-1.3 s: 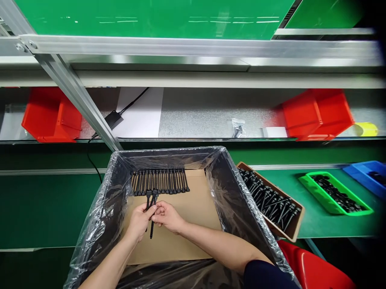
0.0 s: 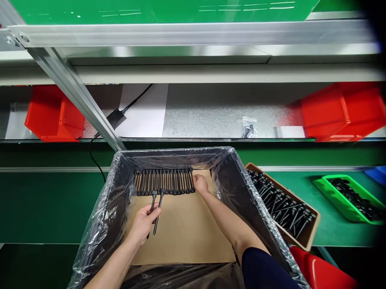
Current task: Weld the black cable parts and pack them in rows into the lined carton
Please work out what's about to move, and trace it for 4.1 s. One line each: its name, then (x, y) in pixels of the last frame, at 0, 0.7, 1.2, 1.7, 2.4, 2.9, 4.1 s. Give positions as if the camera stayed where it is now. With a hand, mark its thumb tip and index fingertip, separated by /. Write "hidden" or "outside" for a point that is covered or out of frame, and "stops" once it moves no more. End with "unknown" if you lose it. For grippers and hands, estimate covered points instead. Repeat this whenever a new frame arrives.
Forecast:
black cable part: (159, 211) (184, 187) (201, 184) (196, 181) (196, 182) (196, 182) hidden
black cable part: (152, 211) (152, 212) (154, 212) (155, 212) (159, 212) (161, 210) (196, 181)
right hand: (192, 178)/(191, 179) (182, 187)/(182, 186) (199, 184)/(199, 181) (196, 183)/(196, 181) (176, 194)/(174, 197) (163, 218)/(164, 216) (198, 181)/(197, 183)

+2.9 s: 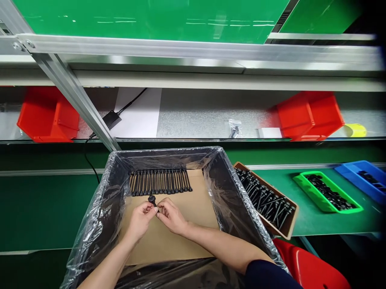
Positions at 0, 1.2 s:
black cable part: (156, 206) (190, 180)
right hand: (158, 214)/(158, 212) (192, 180)/(191, 182)

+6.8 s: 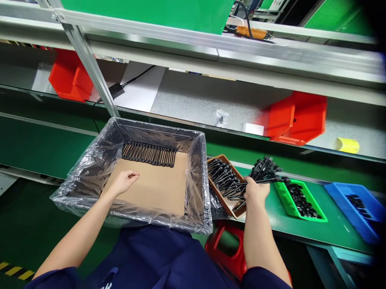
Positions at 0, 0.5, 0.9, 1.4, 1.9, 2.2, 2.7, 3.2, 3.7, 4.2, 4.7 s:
bunch of black cable parts: hidden (151, 164) (133, 163) (134, 161) (124, 154) (124, 152) (125, 152) stops
black cable part: hidden hidden hidden (144, 165) (179, 160) (178, 157) (180, 159) (177, 158) hidden hidden hidden
black cable part: hidden hidden hidden hidden hidden hidden hidden hidden hidden (148, 156) (180, 159)
left hand: (139, 176)/(140, 175) (149, 178)/(154, 164) (138, 164)/(140, 160) (141, 162)/(141, 159) (132, 153)/(130, 151) (132, 152)/(130, 151) (133, 153)/(131, 151) (134, 154)/(132, 152) (136, 155)/(135, 153) stops

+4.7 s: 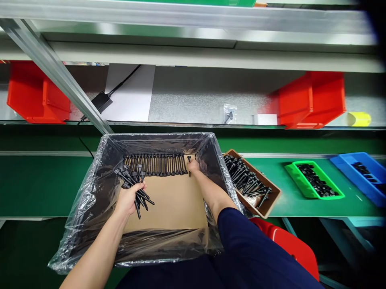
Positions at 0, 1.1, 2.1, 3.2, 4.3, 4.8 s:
black cable part: hidden (145, 179) (191, 163) (188, 168) hidden hidden
black cable part: hidden hidden hidden (148, 181) (189, 165) (190, 162)
right hand: (188, 163)/(188, 163) (143, 182)/(146, 184) (191, 168)/(191, 165) (146, 186)/(147, 183) (189, 169)/(189, 167) (191, 162)/(191, 159)

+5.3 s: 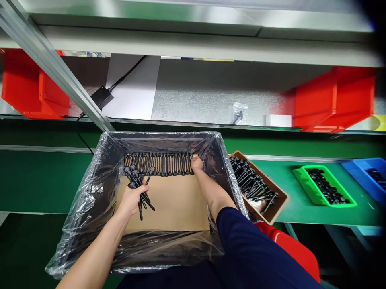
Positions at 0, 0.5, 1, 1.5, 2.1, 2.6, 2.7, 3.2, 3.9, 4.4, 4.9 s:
bunch of black cable parts: (138, 186) (138, 186) (131, 183) (134, 184) (137, 185) (138, 185) (138, 185) (140, 187) stops
black cable part: (149, 177) (148, 182) (181, 164) (196, 163) (197, 162) (195, 163) (195, 164) (197, 168) hidden hidden hidden
black cable part: hidden hidden hidden hidden hidden hidden hidden (148, 184) (198, 163) stops

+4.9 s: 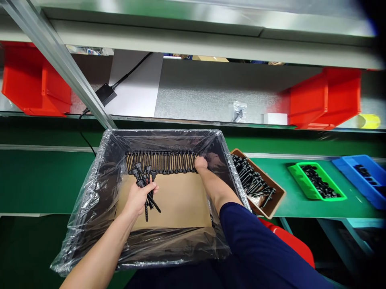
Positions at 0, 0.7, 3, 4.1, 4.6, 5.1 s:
bunch of black cable parts: (145, 184) (123, 186) (60, 258) (60, 258) (80, 247) (60, 257)
black cable part: hidden (139, 184) (123, 194) (115, 217) (105, 226) (88, 240)
black cable part: hidden hidden hidden hidden (93, 226) (126, 210)
left hand: (158, 182)/(153, 181) (133, 180)/(131, 178) (74, 246)/(72, 240) (75, 246)/(73, 244) (94, 232)/(94, 230) (71, 244)/(75, 238)
right hand: (197, 159)/(197, 160) (131, 191)/(137, 194) (125, 191)/(124, 191) (118, 213)/(117, 214) (98, 238)/(105, 221) (127, 215)/(129, 215)

